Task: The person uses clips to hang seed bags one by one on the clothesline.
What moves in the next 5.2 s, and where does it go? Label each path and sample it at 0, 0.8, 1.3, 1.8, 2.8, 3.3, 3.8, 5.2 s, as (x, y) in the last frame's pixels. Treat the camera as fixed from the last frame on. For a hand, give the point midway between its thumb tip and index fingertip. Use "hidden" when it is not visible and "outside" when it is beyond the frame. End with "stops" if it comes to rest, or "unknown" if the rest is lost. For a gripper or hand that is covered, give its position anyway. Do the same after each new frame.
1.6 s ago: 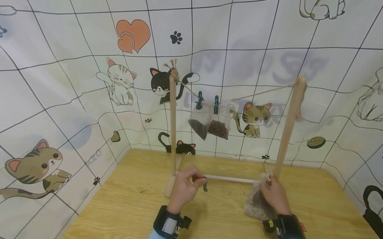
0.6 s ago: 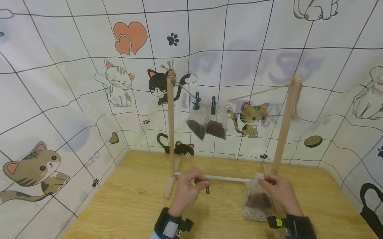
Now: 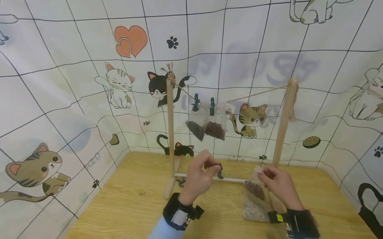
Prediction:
dark green clip: (220, 172) (236, 117) (238, 94) (235, 97) (238, 101) (238, 102) stops
clear bag of red beans: (254, 185) (247, 157) (246, 138) (242, 131) (236, 119) (236, 121) (236, 124) (237, 125)
left hand: (221, 167) (238, 111) (241, 85) (239, 88) (243, 92) (243, 93) (220, 108) (193, 161)
right hand: (261, 174) (257, 146) (256, 126) (251, 118) (246, 104) (247, 106) (252, 111) (249, 167)

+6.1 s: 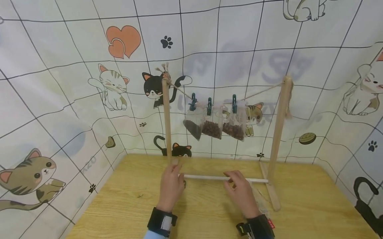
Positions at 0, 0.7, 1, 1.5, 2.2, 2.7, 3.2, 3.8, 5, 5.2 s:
dark green clip: (184, 184) (186, 189) (186, 191) (187, 194) (201, 185) (207, 185) (209, 182) (210, 183) (200, 181) (200, 182)
left hand: (185, 170) (186, 186) (186, 189) (186, 195) (203, 187) (210, 186) (205, 178) (211, 180) (204, 178) (204, 178)
right hand: (225, 178) (214, 183) (213, 183) (213, 184) (212, 184) (213, 186) (215, 183) (213, 182) (245, 180) (253, 183)

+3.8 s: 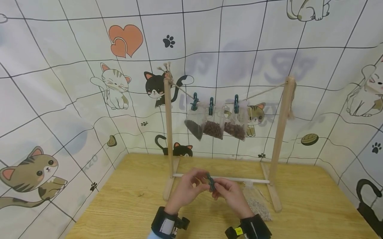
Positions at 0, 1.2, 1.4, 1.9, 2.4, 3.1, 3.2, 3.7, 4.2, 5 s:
dark green clip: (211, 183) (202, 181) (202, 182) (202, 184) (203, 185) (221, 185) (224, 181) (244, 147) (258, 100) (258, 94)
clear bag of white seeds: (257, 204) (257, 204) (257, 204) (252, 204) (253, 205) (261, 204) (264, 201) (267, 183) (275, 151) (273, 131)
left hand: (212, 180) (205, 177) (205, 178) (204, 180) (205, 181) (223, 180) (227, 176) (246, 140) (260, 90) (260, 83)
right hand: (214, 182) (247, 180) (254, 183) (257, 186) (255, 188) (260, 190) (261, 188) (264, 168) (274, 135) (274, 114)

